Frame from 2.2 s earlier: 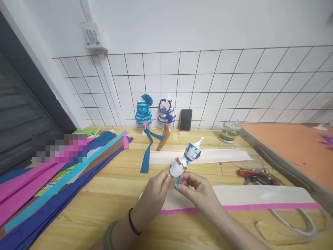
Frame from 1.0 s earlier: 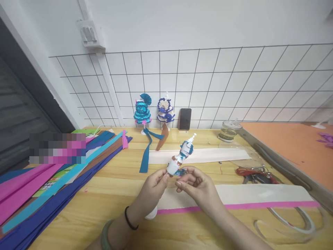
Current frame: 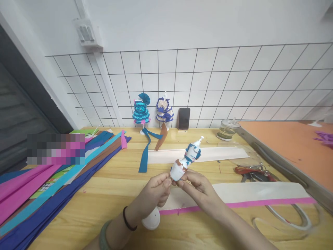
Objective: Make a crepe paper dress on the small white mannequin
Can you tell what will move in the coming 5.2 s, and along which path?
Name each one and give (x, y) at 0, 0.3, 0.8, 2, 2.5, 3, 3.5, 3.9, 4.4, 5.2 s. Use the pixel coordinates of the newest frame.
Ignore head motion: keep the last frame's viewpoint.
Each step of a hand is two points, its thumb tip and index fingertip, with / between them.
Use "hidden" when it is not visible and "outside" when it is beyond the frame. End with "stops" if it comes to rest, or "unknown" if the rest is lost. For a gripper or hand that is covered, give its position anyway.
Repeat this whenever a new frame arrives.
small white mannequin on a stand: (177, 172) (178, 172) (167, 169) (167, 170) (159, 164) (161, 164) (157, 161) stops
small teal crepe paper scrap: hidden hidden (173, 188) (174, 179) (171, 173) (176, 171) (207, 135) (207, 139) (207, 140) (207, 142)
left hand: (172, 179)/(173, 185) (174, 180)/(175, 178) (163, 168)/(165, 179) (174, 181)/(170, 164) (171, 174)/(164, 165) (171, 173)/(166, 164) (165, 167)/(161, 162) (164, 166)/(161, 163) (165, 167)/(160, 164) (166, 169)/(162, 168)
right hand: (179, 180)/(180, 191) (181, 180)/(186, 192) (177, 191)/(180, 203) (175, 180)/(172, 185) (176, 178)/(175, 171) (179, 172)/(178, 166) (207, 135)/(207, 133) (207, 139)/(206, 136) (205, 140)/(206, 138) (204, 136)/(205, 134)

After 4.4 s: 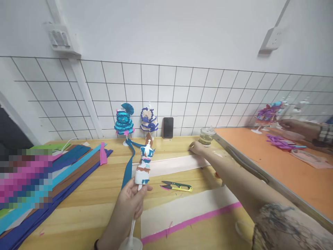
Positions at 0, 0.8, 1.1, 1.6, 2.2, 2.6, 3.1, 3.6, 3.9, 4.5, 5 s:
small white mannequin on a stand: (142, 176) (144, 178) (146, 179) (153, 183) (159, 187) (158, 186) (139, 174) (141, 176) (146, 179) (137, 175) (151, 183)
yellow and black thread snips: (177, 186) (177, 186) (177, 186) (177, 186) (177, 186) (177, 186) (177, 186) (169, 189) (163, 217) (171, 197) (158, 206)
left hand: (150, 183)/(145, 180) (151, 185)/(148, 184) (153, 187)/(151, 188) (157, 193)/(156, 177) (162, 199)/(156, 175) (160, 197)/(153, 174) (142, 181)/(144, 176) (145, 182)/(147, 179) (150, 186)/(152, 180) (143, 182)/(142, 174) (156, 191)/(156, 181)
right hand: (189, 148)/(189, 146) (188, 145)/(188, 143) (172, 175)/(177, 190) (164, 199)/(163, 197) (164, 198)/(161, 198) (166, 196)/(164, 195) (172, 189)/(168, 192) (173, 184)/(170, 188) (166, 190)/(162, 193) (180, 183)/(175, 179) (158, 201)/(156, 194)

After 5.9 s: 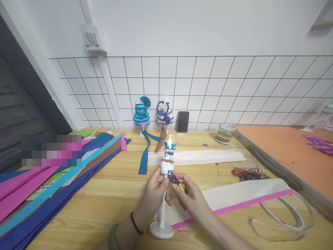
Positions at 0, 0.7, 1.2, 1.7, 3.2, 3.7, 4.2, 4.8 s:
yellow and black thread snips: (177, 181) (174, 180) (176, 181) (177, 179) (176, 178) (184, 173) (186, 172) (193, 175)
right hand: (172, 182)/(170, 179) (171, 181)/(170, 180) (171, 182)/(170, 181) (173, 183)/(172, 178) (177, 182)/(173, 177) (183, 173)/(179, 178) (185, 175)/(180, 175) (180, 180)/(175, 178)

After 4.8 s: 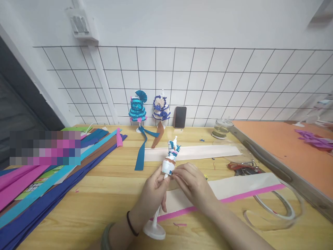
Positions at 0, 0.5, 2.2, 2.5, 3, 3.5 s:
small white mannequin on a stand: (168, 168) hidden (170, 171) (169, 170) (162, 164) (162, 163)
right hand: (176, 176)/(171, 174) (172, 174)/(171, 177) (174, 172)/(173, 180) (173, 174)/(172, 182) (171, 181)/(173, 189) (177, 168)/(177, 178)

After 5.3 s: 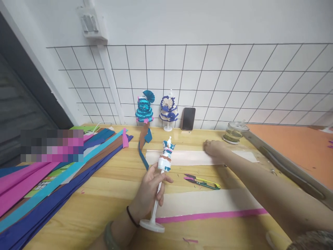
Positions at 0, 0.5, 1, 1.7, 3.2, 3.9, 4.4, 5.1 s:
small white mannequin on a stand: (164, 165) (164, 165) (168, 167) (171, 169) (171, 168) (170, 168) (170, 168) (169, 174)
left hand: (167, 171)/(165, 164) (166, 173)/(164, 162) (169, 176)/(165, 158) (173, 179)/(169, 161) (172, 177)/(168, 160) unknown
right hand: (205, 149)/(205, 145) (177, 157)/(179, 163) (171, 172)/(170, 181) (176, 176)/(176, 185) (178, 174)/(177, 183) (178, 176)/(178, 185) (177, 173)/(174, 182) (175, 183)/(177, 191)

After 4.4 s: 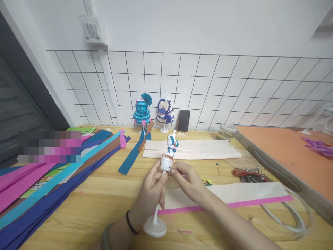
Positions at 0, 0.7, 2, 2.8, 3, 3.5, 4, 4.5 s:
small white mannequin on a stand: (166, 165) (165, 171) (162, 170) (159, 168) (162, 168) (163, 169) (159, 167) (156, 169)
left hand: (169, 172)/(164, 158) (167, 171)/(167, 167) (164, 170)/(164, 169) (159, 165)/(161, 170) (162, 167)/(164, 170) (156, 163)/(166, 179) (154, 166)/(163, 183) (155, 167)/(161, 174)
right hand: (172, 170)/(170, 178) (170, 178)/(173, 185) (172, 178)/(168, 183) (168, 167)/(169, 178) (166, 174)/(169, 185) (170, 169)/(173, 179) (177, 160)/(182, 180) (173, 164)/(180, 176)

